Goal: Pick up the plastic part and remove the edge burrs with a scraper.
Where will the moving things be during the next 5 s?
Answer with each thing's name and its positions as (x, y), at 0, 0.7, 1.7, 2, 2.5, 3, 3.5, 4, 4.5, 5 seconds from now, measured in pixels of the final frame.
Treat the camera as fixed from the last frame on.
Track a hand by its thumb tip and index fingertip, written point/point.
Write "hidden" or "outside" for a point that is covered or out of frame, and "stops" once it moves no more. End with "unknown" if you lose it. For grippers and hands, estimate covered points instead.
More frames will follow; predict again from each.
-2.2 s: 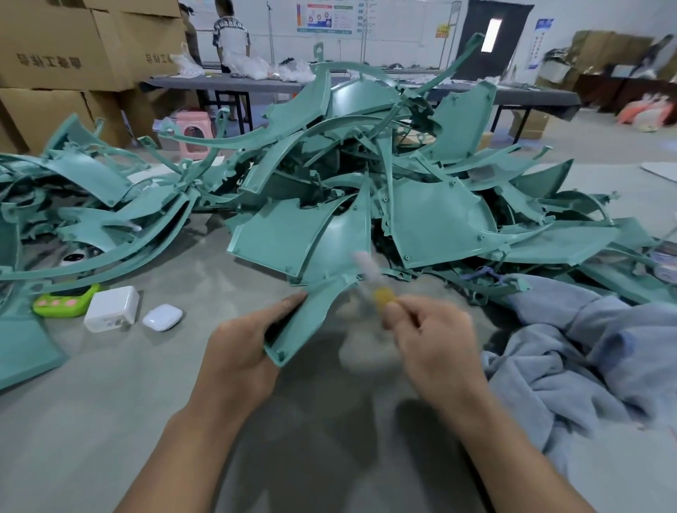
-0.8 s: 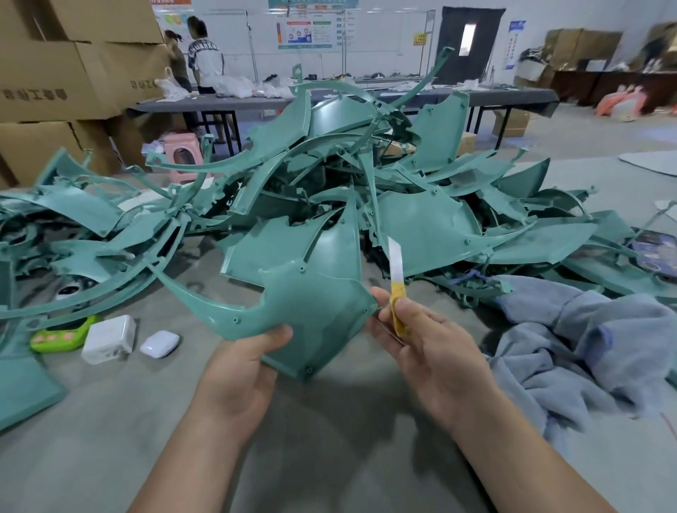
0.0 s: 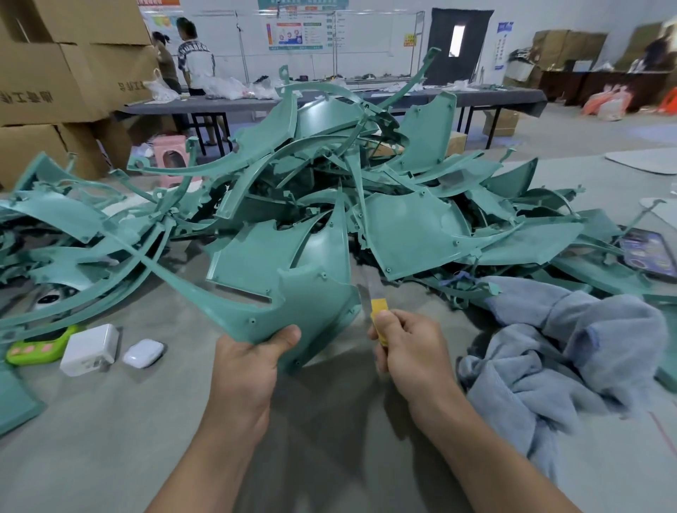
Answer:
green plastic part with long curved arm: (305, 309) (282, 310) (292, 312) (292, 311) (296, 308) (283, 313) (282, 314) (287, 317) (283, 312) (279, 312)
yellow-handled scraper: (379, 305) (366, 316) (360, 294) (362, 297) (370, 312) (358, 302) (331, 343) (367, 306) (313, 375) (381, 296)
left hand: (298, 327)/(293, 304) (265, 322)/(261, 301) (272, 326)/(268, 304) (276, 327)/(271, 304) (279, 327)/(273, 305) (255, 316)/(257, 303) (249, 316)/(254, 304) (250, 315)/(258, 302) (243, 315)/(256, 300) (232, 314)/(253, 300)
right hand: (379, 315)/(368, 342) (371, 317)/(371, 353) (364, 307)/(360, 333) (364, 310)/(362, 336) (379, 317)/(381, 348) (361, 317)/(358, 339) (343, 349)/(365, 373) (374, 318)/(392, 350) (329, 375)/(346, 387) (386, 306)/(383, 321)

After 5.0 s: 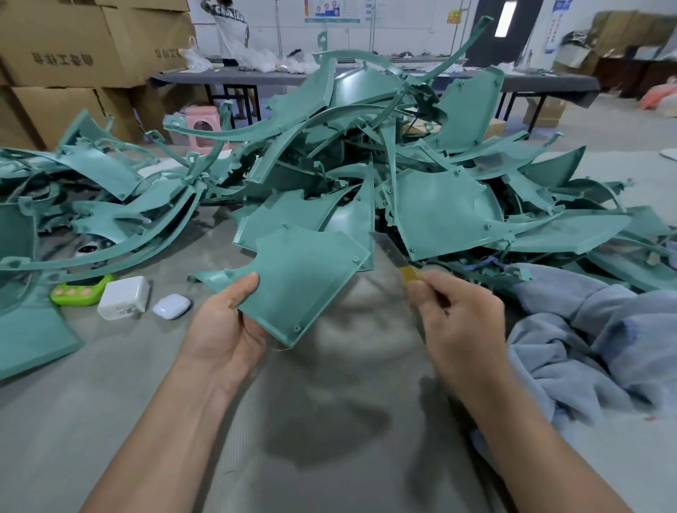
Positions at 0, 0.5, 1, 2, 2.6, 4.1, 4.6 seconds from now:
green plastic part with long curved arm: (303, 278) (305, 280) (328, 307) (307, 251) (342, 294) (333, 285) (326, 279)
yellow-handled scraper: (405, 270) (346, 317) (386, 284) (396, 273) (338, 315) (374, 288) (393, 283)
left hand: (256, 276)/(279, 263) (259, 276)/(286, 262) (301, 288)/(315, 277) (295, 284)/(299, 290) (288, 329)/(314, 293) (298, 300)/(309, 287) (298, 297)/(304, 278)
right hand: (410, 281)/(405, 295) (357, 320)/(359, 314) (391, 295)/(374, 307) (392, 285)/(367, 292) (344, 321)/(338, 340) (380, 299)/(387, 331) (400, 295)/(390, 326)

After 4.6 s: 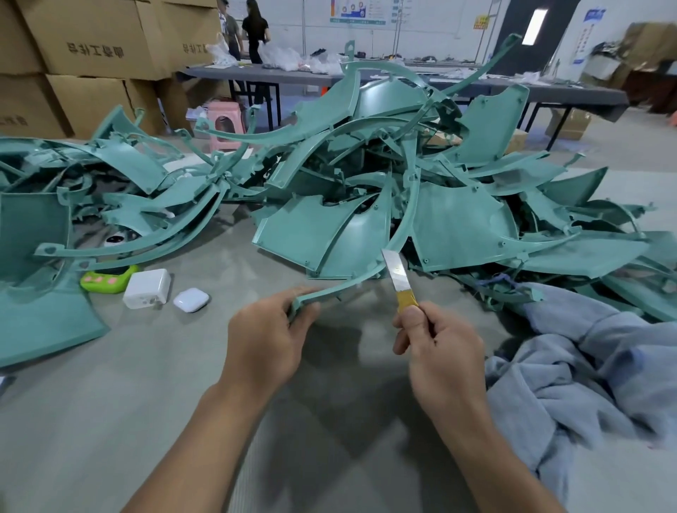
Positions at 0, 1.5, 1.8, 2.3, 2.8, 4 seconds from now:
green plastic part with long curved arm: (341, 286) (379, 305) (379, 302) (365, 295) (352, 290) (334, 289)
yellow-handled scraper: (405, 294) (439, 281) (432, 282) (441, 281) (443, 282) (395, 342)
left hand: (313, 301)/(319, 283) (364, 337)/(371, 315) (351, 314)/(357, 294) (287, 307)/(296, 255) (321, 301)/(321, 295) (289, 298)/(311, 292)
right hand: (411, 306)/(400, 336) (434, 289)/(419, 287) (428, 291)/(410, 291) (435, 289)/(419, 288) (436, 292)/(414, 291) (423, 285)/(411, 318)

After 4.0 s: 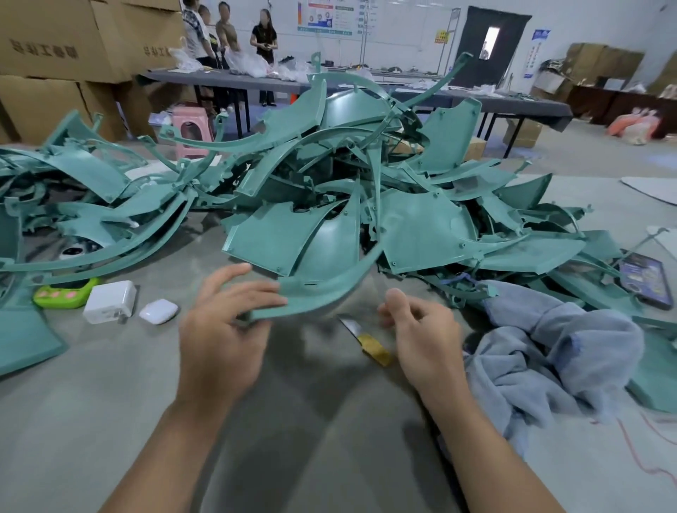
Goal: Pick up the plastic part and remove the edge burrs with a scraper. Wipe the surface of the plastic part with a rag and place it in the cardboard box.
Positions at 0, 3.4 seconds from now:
green plastic part with long curved arm: (307, 294) (246, 293)
blue-grey rag: (550, 349) (317, 362)
left hand: (262, 305)/(283, 297) (199, 272)/(243, 275)
right hand: (392, 287)/(382, 319) (291, 330)/(282, 285)

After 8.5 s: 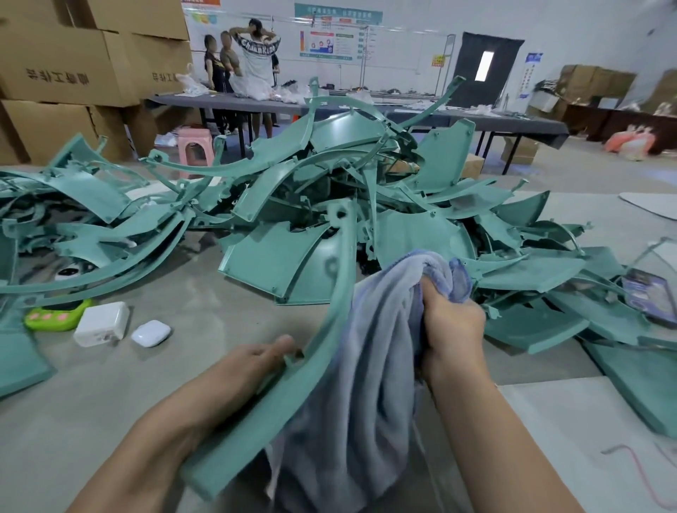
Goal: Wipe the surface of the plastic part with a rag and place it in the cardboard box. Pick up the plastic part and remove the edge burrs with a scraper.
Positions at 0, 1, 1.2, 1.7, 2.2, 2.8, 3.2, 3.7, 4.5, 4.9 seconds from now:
green plastic part with long curved arm: (280, 397) (281, 350) (304, 350) (564, 491) hidden hidden hidden hidden hidden hidden
green plastic part with long curved arm: (421, 235) (421, 235) (421, 235) (421, 235) (421, 235) (421, 235) (421, 235) (421, 235) (421, 235) (410, 247)
left hand: (294, 330)/(311, 355) (231, 288)/(252, 304) (264, 291)/(291, 298) (598, 416)/(618, 406) unknown
right hand: (417, 274)/(420, 286) (321, 319)/(314, 282) (337, 310)/(328, 291) (655, 459)/(599, 427) unknown

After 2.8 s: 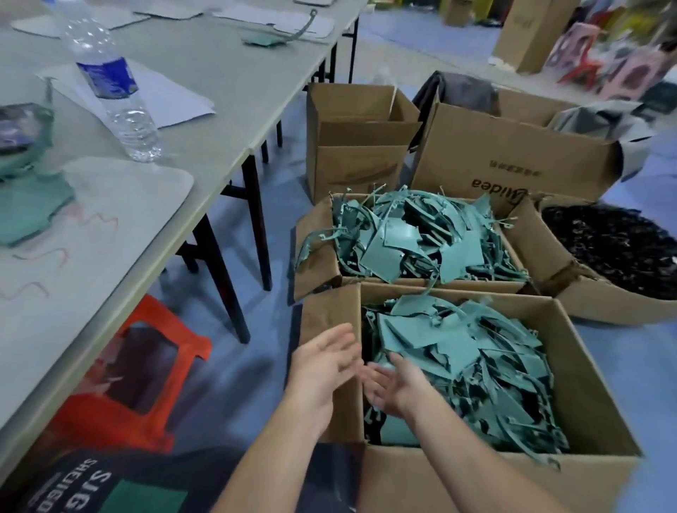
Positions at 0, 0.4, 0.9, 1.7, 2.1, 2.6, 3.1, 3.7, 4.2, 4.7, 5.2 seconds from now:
left hand: (352, 356)/(352, 330) (157, 277)/(170, 327) unknown
right hand: (391, 356)/(369, 370) (137, 304)/(116, 333) unknown

